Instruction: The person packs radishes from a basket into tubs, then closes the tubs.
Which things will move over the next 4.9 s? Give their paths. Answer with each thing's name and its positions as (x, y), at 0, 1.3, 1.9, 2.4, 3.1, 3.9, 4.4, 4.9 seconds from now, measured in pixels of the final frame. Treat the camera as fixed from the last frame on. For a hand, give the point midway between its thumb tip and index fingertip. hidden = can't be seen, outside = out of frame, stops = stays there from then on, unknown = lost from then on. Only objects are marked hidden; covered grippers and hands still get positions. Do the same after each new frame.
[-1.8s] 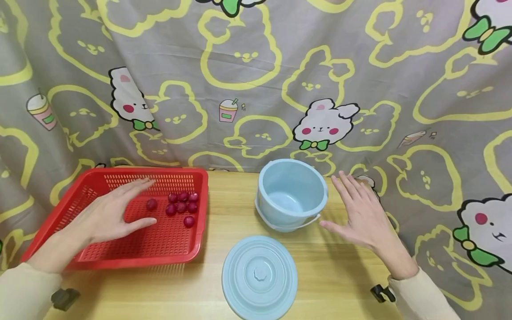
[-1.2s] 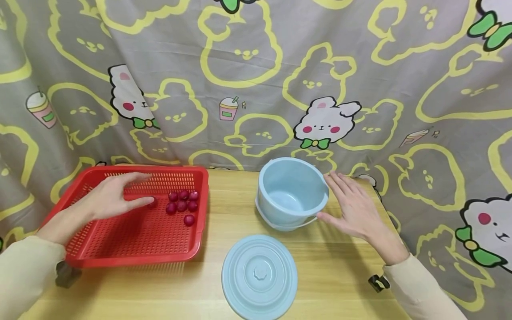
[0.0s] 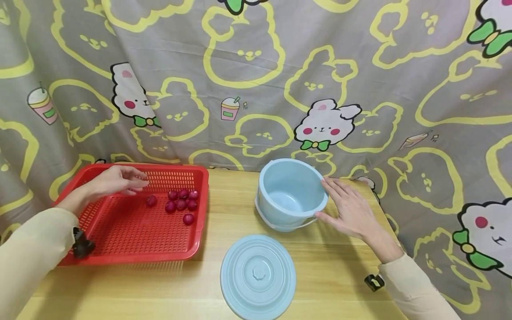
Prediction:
small red radish: (151, 201) (151, 201) (154, 202) (149, 195) (157, 182) (188, 174) (209, 171) (230, 170)
left hand: (145, 182) (150, 199) (154, 202) (151, 194) (159, 182) (187, 174) (209, 172) (231, 171)

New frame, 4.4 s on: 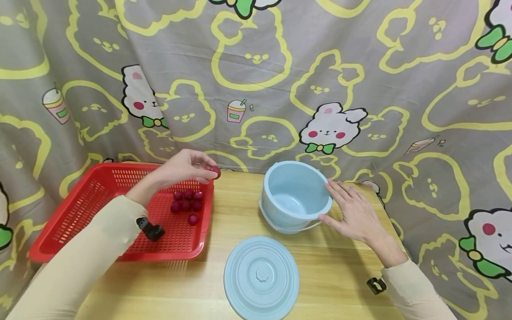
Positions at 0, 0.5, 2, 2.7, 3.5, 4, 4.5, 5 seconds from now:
small red radish: (215, 172) (236, 171) (285, 174) (290, 211) (290, 211) hidden hidden hidden
left hand: (215, 173) (237, 172) (288, 175) (290, 174) (277, 165) (252, 156) (228, 156) (203, 160)

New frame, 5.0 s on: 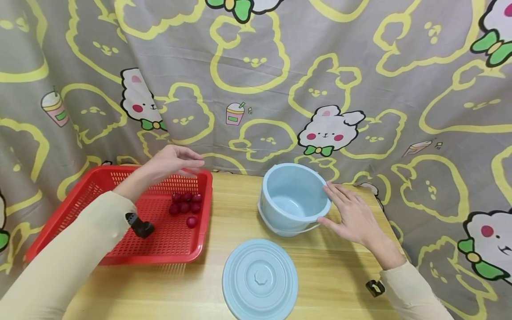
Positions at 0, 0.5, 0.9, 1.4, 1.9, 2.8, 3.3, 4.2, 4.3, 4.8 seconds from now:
left hand: (202, 162) (181, 165) (171, 171) (168, 179) (170, 189) (173, 196) (175, 197) (175, 200) stops

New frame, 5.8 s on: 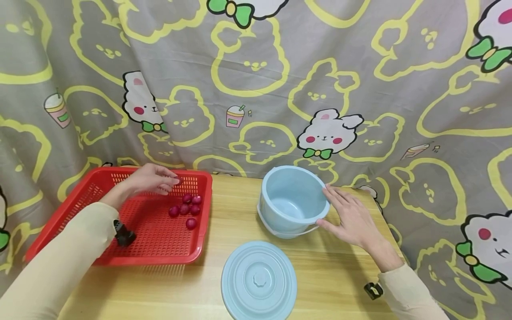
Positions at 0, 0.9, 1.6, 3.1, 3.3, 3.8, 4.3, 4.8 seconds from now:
small red radish: (178, 180) (211, 173) (243, 176) (284, 181) (285, 181) (286, 183) (287, 184) (285, 212)
left hand: (176, 181) (210, 173) (243, 178) (286, 183) stops

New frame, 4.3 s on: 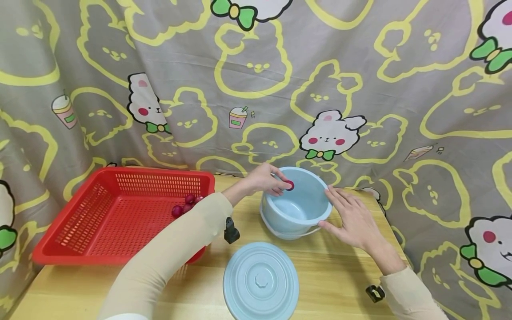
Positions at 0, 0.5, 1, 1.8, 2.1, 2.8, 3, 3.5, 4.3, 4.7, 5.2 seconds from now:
small red radish: (289, 185) (287, 213) hidden hidden hidden hidden hidden hidden hidden hidden hidden
left hand: (290, 186) (289, 187) (289, 186) (277, 180) (258, 172) (214, 167) (204, 167) (185, 177) (176, 196) (176, 204) (178, 209)

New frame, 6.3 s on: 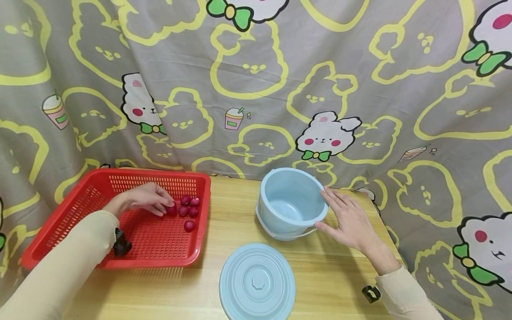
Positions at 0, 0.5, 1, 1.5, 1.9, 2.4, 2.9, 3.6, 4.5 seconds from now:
small red radish: (171, 208) (169, 198) (180, 190) (194, 185) (210, 184) (230, 183) (247, 183) (266, 182) (278, 187)
left hand: (170, 205) (170, 196) (181, 188) (194, 182) (211, 181) (231, 180) (249, 181) (268, 180) (281, 185)

